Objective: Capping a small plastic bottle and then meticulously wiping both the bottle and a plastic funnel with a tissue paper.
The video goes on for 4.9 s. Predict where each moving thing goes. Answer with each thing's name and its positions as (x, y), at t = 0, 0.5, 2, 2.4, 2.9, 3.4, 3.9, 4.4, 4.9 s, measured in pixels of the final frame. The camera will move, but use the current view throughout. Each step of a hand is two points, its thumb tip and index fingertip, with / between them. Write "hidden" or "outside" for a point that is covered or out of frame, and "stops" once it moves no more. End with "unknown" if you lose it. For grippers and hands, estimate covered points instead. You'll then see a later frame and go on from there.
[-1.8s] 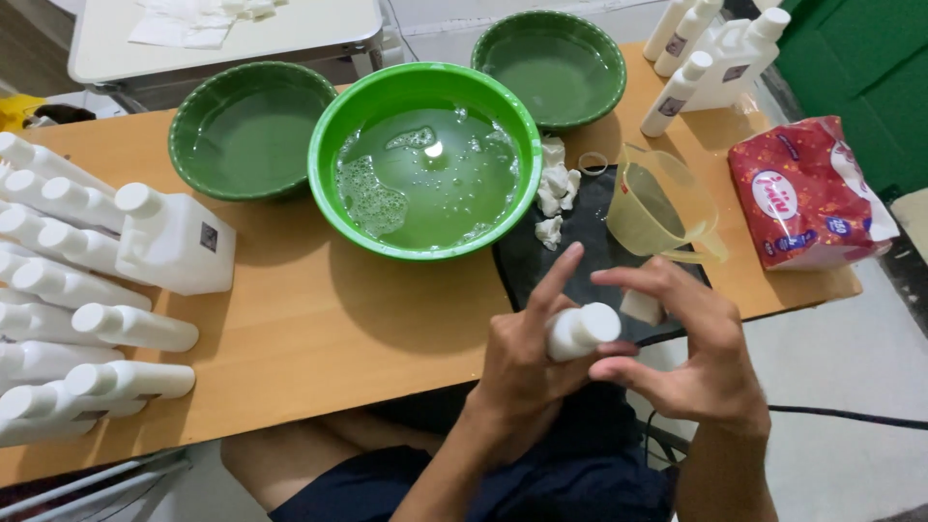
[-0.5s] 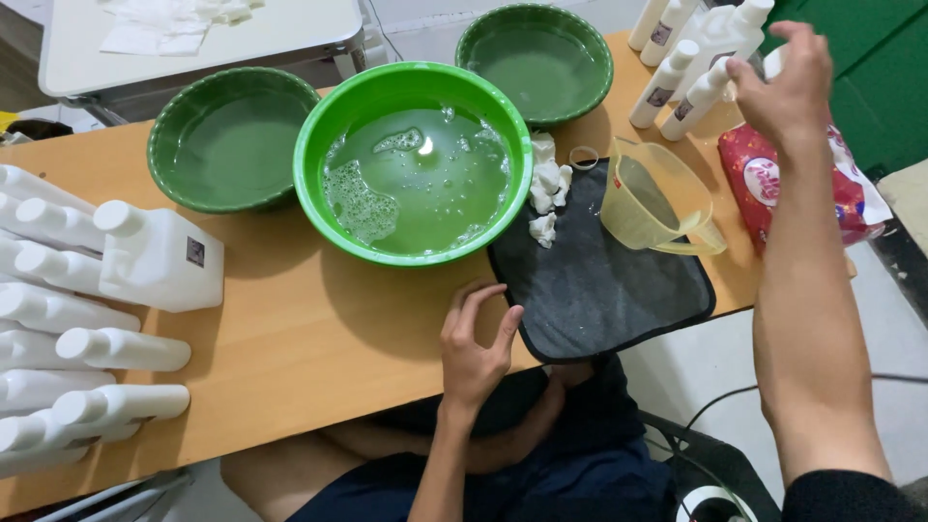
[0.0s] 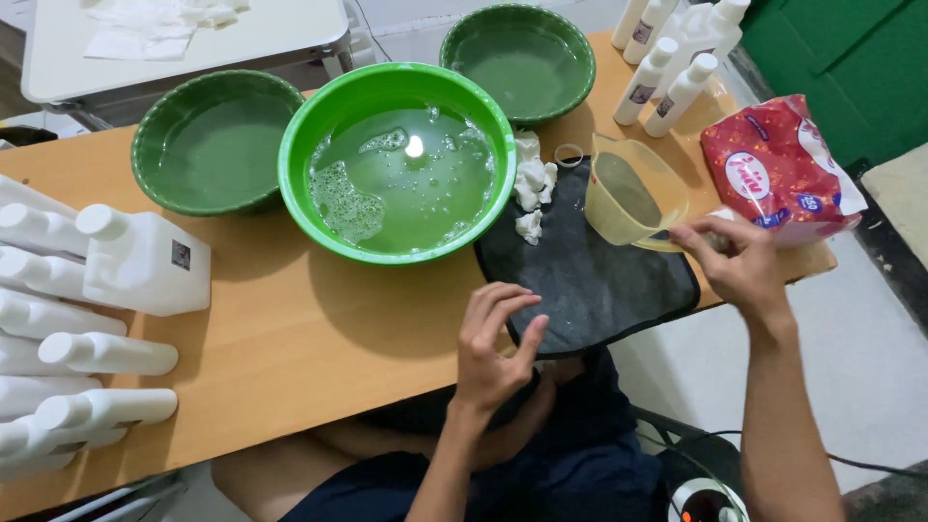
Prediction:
translucent yellow measuring jug: (634, 196) (582, 218) (516, 266) (511, 266) (508, 265) (504, 266) (496, 266) stops
small crumpled white tissue: (721, 228) (631, 311) (583, 200) (588, 205) (584, 206) (600, 187) (608, 197) (592, 213) (577, 217)
left hand: (546, 315)/(539, 300) (597, 303)/(601, 296) (514, 355)/(538, 357) (510, 355)/(534, 361) (508, 355)/(532, 361) (507, 357)/(531, 363) stops
right hand: (673, 230)/(673, 235) (585, 305)/(589, 299) (590, 198)/(577, 193) (594, 208)/(581, 203) (589, 207)/(577, 203) (610, 192)/(598, 189) (621, 195)/(606, 179) (595, 232)/(578, 218) (578, 233)/(571, 227)

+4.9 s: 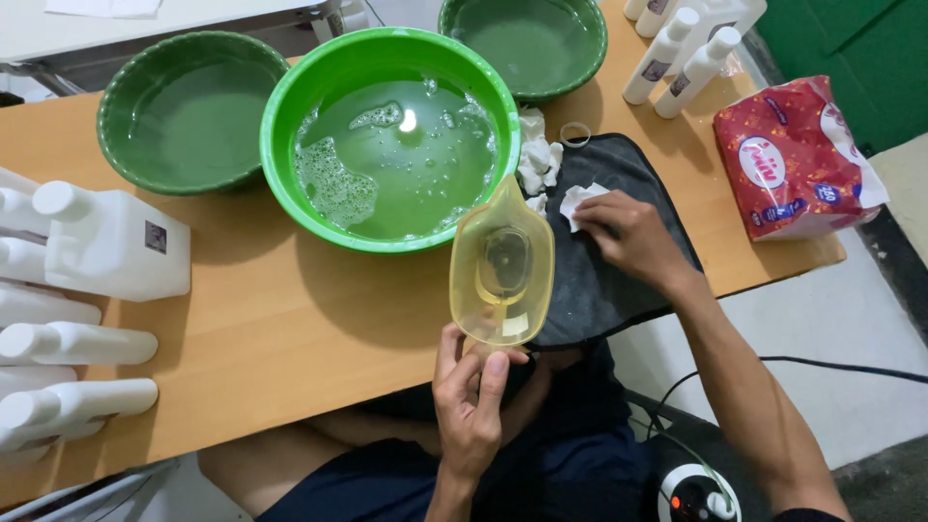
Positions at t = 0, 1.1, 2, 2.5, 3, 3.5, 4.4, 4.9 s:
small crumpled white tissue: (581, 204) (606, 185) (595, 179) (590, 173) (597, 174) (607, 175) (600, 180) (628, 150)
right hand: (582, 222)/(575, 215) (625, 182)/(614, 180) (624, 163)/(608, 161) (585, 183)/(591, 168) (612, 178)/(601, 180) (621, 169)/(614, 164) (613, 175)/(609, 169) (644, 139)/(637, 133)

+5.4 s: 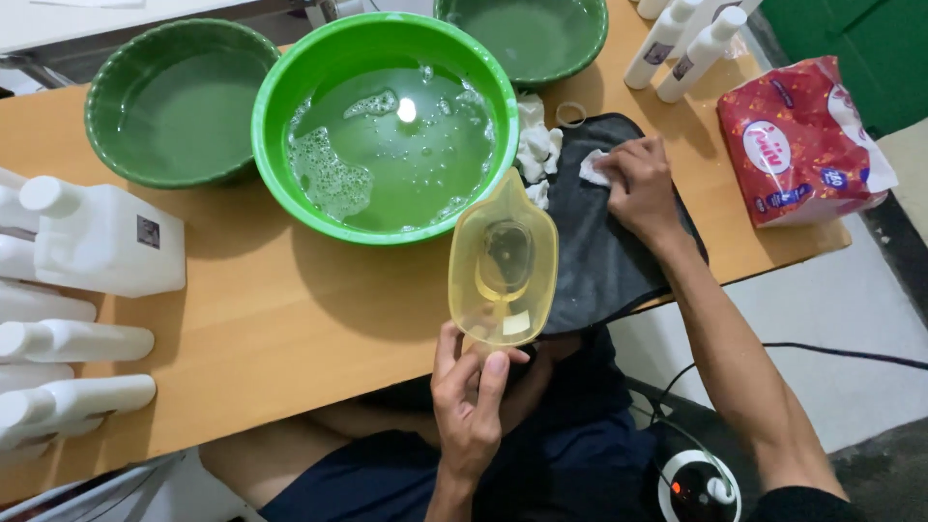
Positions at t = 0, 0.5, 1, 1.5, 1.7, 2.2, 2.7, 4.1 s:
small crumpled white tissue: (594, 168) (612, 156) (632, 140) (601, 170) (624, 149) (601, 169) (600, 179) (680, 135)
right hand: (614, 173)/(602, 169) (628, 156)/(621, 148) (650, 143)/(638, 140) (625, 175)/(612, 175) (643, 148)/(629, 143) (615, 177)/(607, 173) (612, 177)/(608, 176) (686, 136)/(686, 105)

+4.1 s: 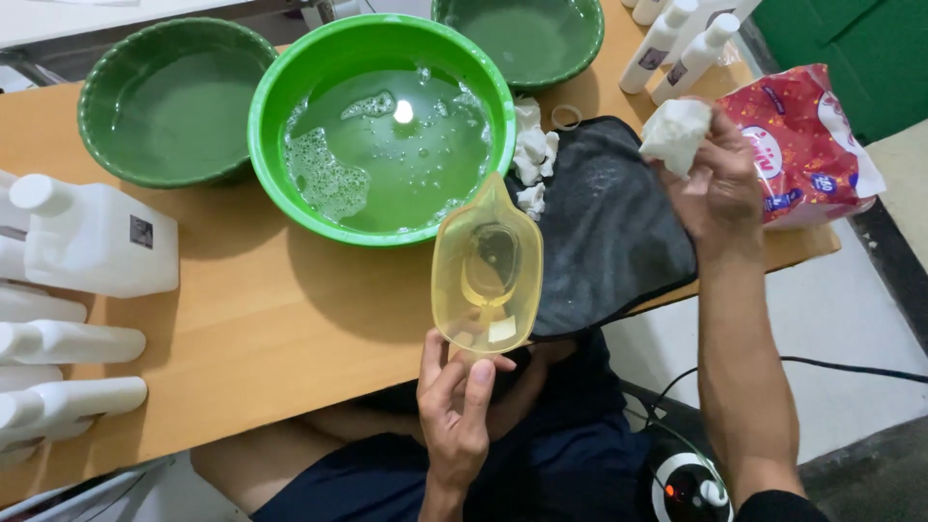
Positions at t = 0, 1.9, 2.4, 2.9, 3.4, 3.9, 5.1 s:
translucent yellow measuring jug: (487, 273) (493, 274) (488, 276) (508, 285) (426, 333) (357, 374) (396, 372)
small crumpled white tissue: (674, 135) (532, 187) stops
large white tissue sheet: hidden (917, 113) (536, 246) (572, 197) (544, 273) (560, 265) (559, 278)
left hand: (483, 365)/(511, 369) (470, 364)/(488, 392) (464, 355)/(482, 320) (432, 365)/(437, 358) (284, 377)/(355, 363) (230, 405)/(287, 401) (266, 389)/(320, 388)
right hand: (679, 136)/(680, 105) (913, 231)/outside (561, 371)/(568, 330) (581, 367)/(588, 231) (563, 306)/(560, 279) (645, 230)/(617, 206) (589, 295)/(567, 272)

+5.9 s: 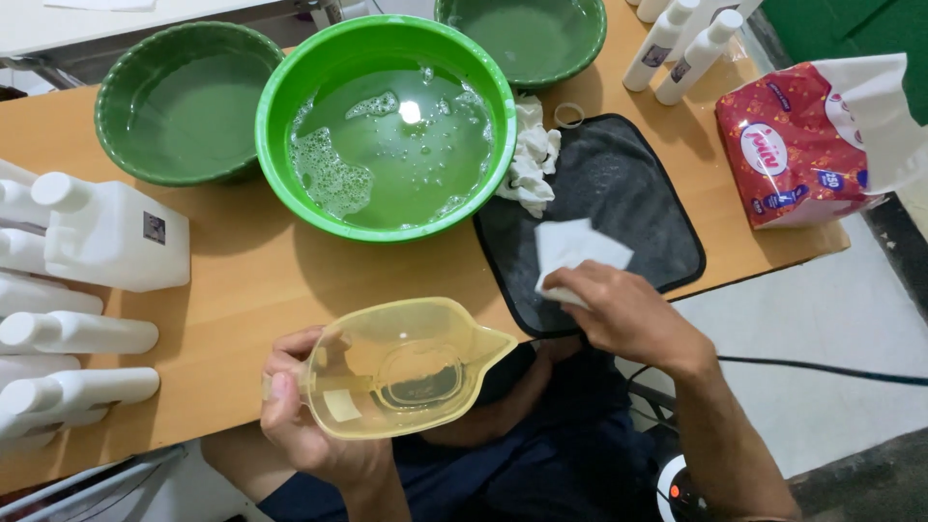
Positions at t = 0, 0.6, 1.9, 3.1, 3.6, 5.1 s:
translucent yellow measuring jug: (400, 368) (411, 368) (473, 262) (453, 281) (455, 262) (482, 330)
large white tissue sheet: (577, 255) (546, 256) (547, 291) (557, 202) (489, 326) (517, 214)
left hand: (279, 383)/(324, 386) (294, 380)/(333, 384) (410, 329)/(430, 336) (392, 348)/(404, 370) (408, 333)/(424, 342) (378, 377)/(393, 393)
right hand: (565, 308)/(548, 290) (526, 288)/(529, 238) (552, 319)/(559, 239) (577, 195)/(592, 147) (496, 327)/(510, 284) (551, 254)/(492, 184)

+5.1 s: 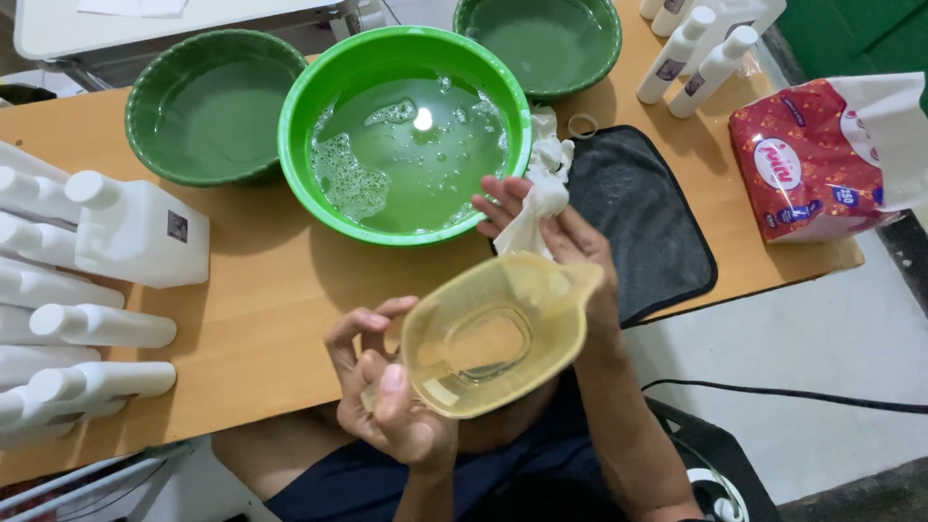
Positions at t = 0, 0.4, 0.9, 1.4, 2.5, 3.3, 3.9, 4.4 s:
translucent yellow measuring jug: (494, 334) (474, 325) (419, 251) (419, 282) (426, 252) (440, 242) (426, 246) (467, 288)
large white tissue sheet: (531, 220) (524, 258) (460, 217) (487, 254) (508, 268) (456, 288) (518, 265) (547, 223)
left hand: (392, 376)/(406, 393) (330, 297)/(376, 300) (266, 320)/(329, 286) (235, 313)/(299, 298) (335, 298)/(376, 258) (354, 311)/(397, 301) (325, 302)/(373, 293) (369, 309)/(396, 337)
right hand: (564, 260)/(506, 191) (578, 285)/(492, 256) (551, 263)/(539, 213) (515, 293)/(502, 265) (519, 229)/(535, 230) (511, 281)/(451, 248) (527, 284)/(538, 238) (557, 255)/(550, 219)

